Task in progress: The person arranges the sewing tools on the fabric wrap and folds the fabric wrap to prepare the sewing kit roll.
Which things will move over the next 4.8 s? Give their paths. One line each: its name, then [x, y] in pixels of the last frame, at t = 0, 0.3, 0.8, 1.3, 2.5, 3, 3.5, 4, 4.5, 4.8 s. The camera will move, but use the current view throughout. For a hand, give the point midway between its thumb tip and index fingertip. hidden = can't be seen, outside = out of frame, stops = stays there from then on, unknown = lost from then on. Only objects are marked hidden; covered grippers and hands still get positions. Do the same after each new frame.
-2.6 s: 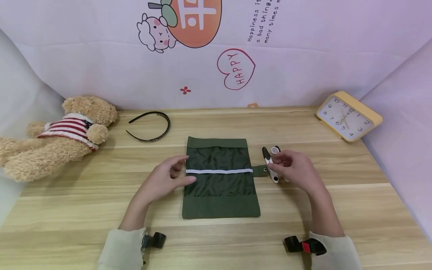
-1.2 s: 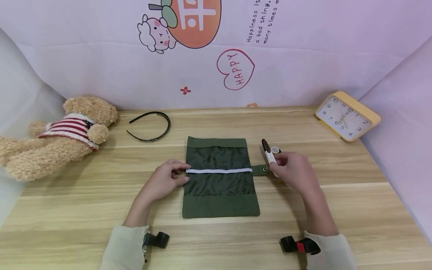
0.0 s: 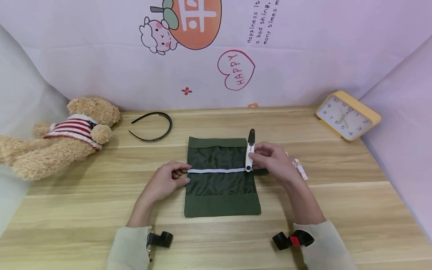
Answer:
white thread snips with dark cap: [250, 151] [238, 148] [225, 147] [210, 147] [197, 154] [196, 159] [195, 163] [195, 169] [194, 172] [195, 173]
right hand: [254, 153] [243, 146] [229, 137] [216, 137] [202, 146] [200, 149] [199, 153] [198, 158] [198, 160] [197, 156]

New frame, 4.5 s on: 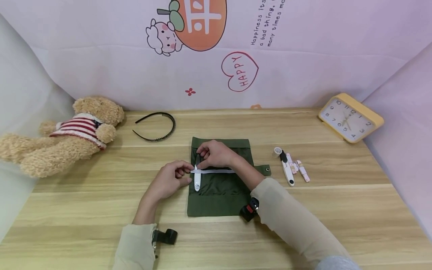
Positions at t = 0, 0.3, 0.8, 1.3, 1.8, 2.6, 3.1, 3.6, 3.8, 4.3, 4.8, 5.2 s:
small beige thread spool: [277, 151] [277, 151] [277, 151] [277, 151] [277, 151] [278, 152] [274, 149] [247, 149] [239, 151] [223, 157] [213, 161] [209, 163]
left hand: [196, 175] [198, 175] [201, 172] [209, 171] [212, 174] stops
right hand: [201, 160] [201, 157] [216, 149] [248, 138] [272, 137] [279, 151] [276, 146] [253, 146] [246, 149] [228, 152] [217, 157] [213, 161]

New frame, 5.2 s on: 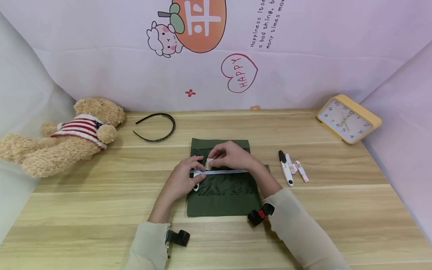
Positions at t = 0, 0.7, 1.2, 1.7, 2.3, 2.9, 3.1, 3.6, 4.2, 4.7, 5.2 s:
small beige thread spool: [209, 164] [209, 168] [208, 169] [209, 170] [209, 172] [209, 173] [209, 173] [207, 170] stops
left hand: [209, 175] [208, 175] [209, 174] [209, 174] [209, 174] [210, 175] [210, 174] [212, 168] [220, 170] [220, 172] [220, 174]
right hand: [213, 161] [213, 168] [212, 164] [213, 163] [213, 166] [213, 167] [213, 166] [246, 151] [280, 149] [283, 156] [282, 154]

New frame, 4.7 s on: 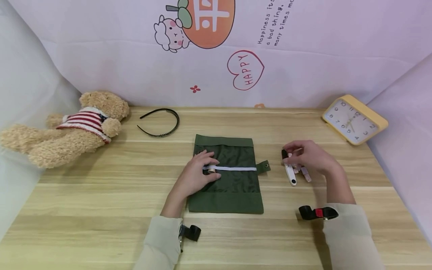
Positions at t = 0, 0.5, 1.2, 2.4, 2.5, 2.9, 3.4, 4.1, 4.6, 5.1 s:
white thread snips with black cap: [289, 167] [287, 165] [284, 150] [237, 140] [234, 140] [227, 143] [224, 149] [222, 160] [222, 166] [222, 167]
right hand: [287, 155] [286, 154] [286, 136] [244, 126] [241, 127] [236, 131] [228, 136] [225, 147] [225, 152] [239, 144]

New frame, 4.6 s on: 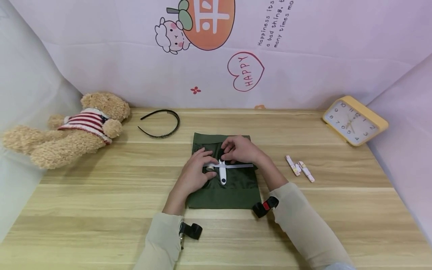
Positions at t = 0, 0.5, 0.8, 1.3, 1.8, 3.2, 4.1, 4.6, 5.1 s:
small pink and white sewing clip: [292, 165] [292, 165] [292, 165] [292, 165] [292, 165] [284, 149] [244, 145] [232, 152] [230, 156]
right hand: [226, 153] [239, 144] [254, 143] [271, 143] [291, 151] [287, 142] [252, 138] [238, 145] [234, 149]

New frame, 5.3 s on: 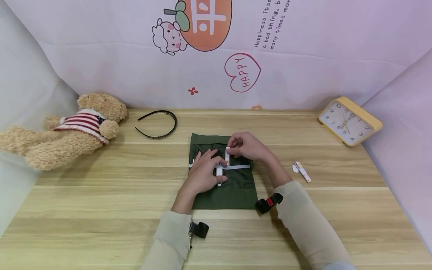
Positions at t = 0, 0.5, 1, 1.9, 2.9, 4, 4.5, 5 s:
small pink and white sewing clip: [227, 156] [228, 155] [228, 155] [229, 159] [227, 162] [228, 166] stops
right hand: [231, 149] [232, 150] [231, 153] [232, 159] [229, 154] [242, 147] [268, 148] [292, 154]

